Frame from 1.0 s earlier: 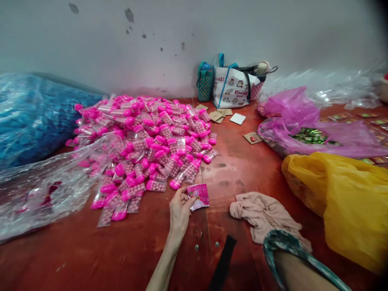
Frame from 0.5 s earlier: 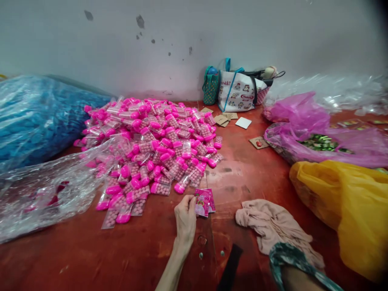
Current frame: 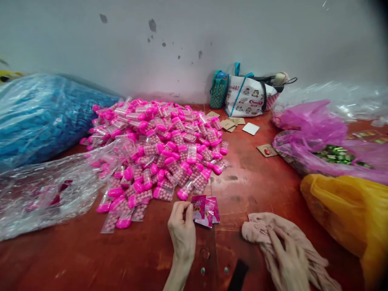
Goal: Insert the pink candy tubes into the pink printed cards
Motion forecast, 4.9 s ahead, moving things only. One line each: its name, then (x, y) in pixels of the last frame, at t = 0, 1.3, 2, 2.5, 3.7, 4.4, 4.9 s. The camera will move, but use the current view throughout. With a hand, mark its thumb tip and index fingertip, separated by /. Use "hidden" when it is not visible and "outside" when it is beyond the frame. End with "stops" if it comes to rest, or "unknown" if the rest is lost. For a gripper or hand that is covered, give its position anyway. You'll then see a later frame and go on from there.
pink printed card sleeve: hidden (219, 201) (216, 204) (205, 216) (197, 226) (201, 224) (179, 221)
stack of pink printed cards: (205, 210) (207, 213) (208, 203) stops
left hand: (192, 206)/(193, 207) (202, 206)/(201, 208) (204, 206)/(204, 201) (204, 214)/(203, 217) (192, 217)/(190, 216) (193, 219)/(194, 224) (168, 210)/(165, 212)
right hand: (270, 245)/(270, 231) (225, 207)/(222, 217) (226, 208)/(223, 216) (207, 223)/(207, 235) (202, 225)/(198, 230) (203, 224)/(201, 232) (198, 210)/(198, 223)

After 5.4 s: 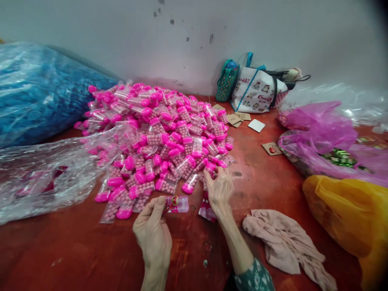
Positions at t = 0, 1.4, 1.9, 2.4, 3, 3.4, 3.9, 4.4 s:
pink printed card sleeve: (176, 205) (174, 202) (177, 200) (179, 195) (186, 194) (181, 200) (191, 192) (204, 192)
pink-capped candy tube: (209, 175) (198, 213) (197, 214) (200, 213) (202, 210) (196, 217) (203, 212) (202, 219)
left hand: (163, 199)/(158, 199) (184, 196)/(182, 188) (186, 199)/(196, 198) (190, 197)/(201, 196) (199, 201)/(206, 197) (200, 207)/(204, 204) (202, 204)/(209, 201) (207, 213)/(211, 210)
right hand: (210, 173)/(211, 168) (197, 212)/(197, 209) (199, 215)/(196, 209) (201, 212)/(200, 209) (203, 215)/(203, 210) (199, 219)/(197, 214) (212, 213)/(209, 206) (214, 200)/(206, 208)

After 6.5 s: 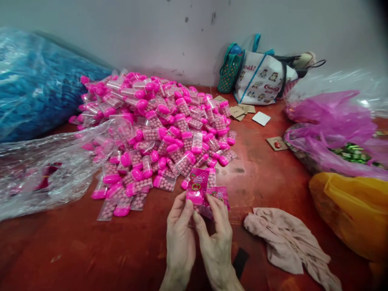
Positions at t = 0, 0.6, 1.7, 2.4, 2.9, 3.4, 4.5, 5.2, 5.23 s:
pink printed card sleeve: (198, 185) (181, 188) (180, 189) (181, 197) (171, 198) (169, 200) (174, 195) (169, 196) (171, 197)
pink-capped candy tube: (193, 209) (191, 214) (191, 217) (195, 225) (187, 221) (185, 223) (190, 220) (188, 235) (191, 237)
left hand: (193, 199)/(192, 193) (186, 199)/(192, 197) (187, 202)/(196, 200) (192, 203)/(201, 198) (180, 205)/(191, 202) (180, 198)/(187, 196) (183, 200)/(195, 199) (167, 201)/(179, 196) (168, 202)/(181, 197)
right hand: (198, 214)/(204, 198) (192, 223)/(187, 221) (197, 229)/(196, 207) (196, 229)/(187, 220) (186, 227)/(182, 211) (184, 227)/(180, 224) (191, 218)/(184, 219) (196, 232)/(197, 217) (196, 230)/(197, 214)

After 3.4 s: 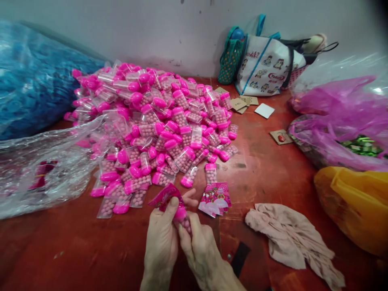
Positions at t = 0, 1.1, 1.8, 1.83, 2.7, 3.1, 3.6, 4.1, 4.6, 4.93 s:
pink printed card sleeve: (166, 199) (172, 194) (166, 194) (168, 195) (186, 212) (180, 223) (186, 218) (174, 215) (181, 215) (182, 214)
pink-capped candy tube: (184, 220) (188, 216) (187, 234) (190, 238) stops
left hand: (177, 197)/(185, 194) (181, 198)/(194, 197) (164, 200)/(177, 194) (165, 201)/(179, 196) (161, 211)/(178, 199) (161, 218)/(172, 210) (181, 218)/(183, 223) (167, 216)/(166, 215) (176, 218)/(175, 217) (175, 217)/(175, 215)
right hand: (183, 226)/(179, 222) (190, 216)/(183, 217) (195, 230)/(197, 215) (195, 229)/(197, 212) (208, 215)/(198, 211) (201, 224)/(190, 223) (204, 216)/(196, 205) (194, 221)/(193, 219) (197, 212)/(191, 214) (194, 212)/(190, 223)

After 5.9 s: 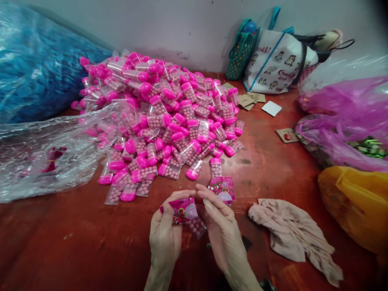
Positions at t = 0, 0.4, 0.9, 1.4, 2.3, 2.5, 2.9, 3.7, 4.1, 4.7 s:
pink printed card sleeve: (182, 210) (187, 213) (193, 208) (180, 204) (186, 211) (182, 210) (183, 211) (167, 210) (181, 205) (184, 211)
pink-capped candy tube: (196, 226) (196, 226) hidden hidden hidden hidden hidden (193, 225) (186, 223) (186, 223)
left hand: (170, 202)/(184, 195) (177, 200)/(189, 197) (199, 220)/(197, 193) (172, 192)/(184, 191) (179, 196)/(186, 196) (176, 195)/(184, 195) (186, 197)/(185, 198) (163, 196)/(167, 199) (166, 202)/(170, 192) (169, 209)/(178, 212)
right hand: (205, 205)/(201, 195) (201, 208)/(198, 197) (211, 202)/(206, 206) (193, 209)/(188, 205) (193, 208)/(185, 207) (189, 208)/(182, 208) (191, 208)/(183, 205) (191, 229)/(187, 216) (190, 216)/(183, 219) (199, 215)/(191, 221)

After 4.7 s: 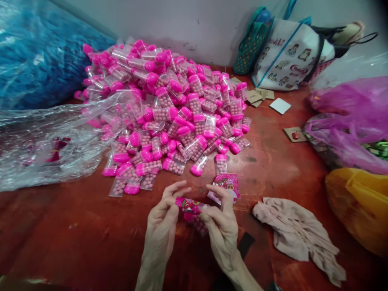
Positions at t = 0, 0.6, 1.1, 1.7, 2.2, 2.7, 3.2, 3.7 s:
pink printed card sleeve: (190, 206) (178, 211) (172, 211) (184, 218) (184, 211) (186, 210) (191, 196) (198, 197)
pink-capped candy tube: (198, 223) (197, 220) (204, 222) (203, 239) (205, 223) (207, 220) (208, 218) (213, 220)
left hand: (176, 204)/(185, 207) (168, 196)/(175, 193) (164, 195)/(167, 197) (178, 205)/(186, 204) (177, 210)/(190, 203) (190, 214)/(195, 205) (196, 203)/(193, 191) (203, 212)/(203, 210)
right hand: (205, 211)/(197, 217) (201, 229)/(198, 217) (203, 228)/(203, 214) (205, 243)/(197, 230) (209, 225)/(201, 216) unknown

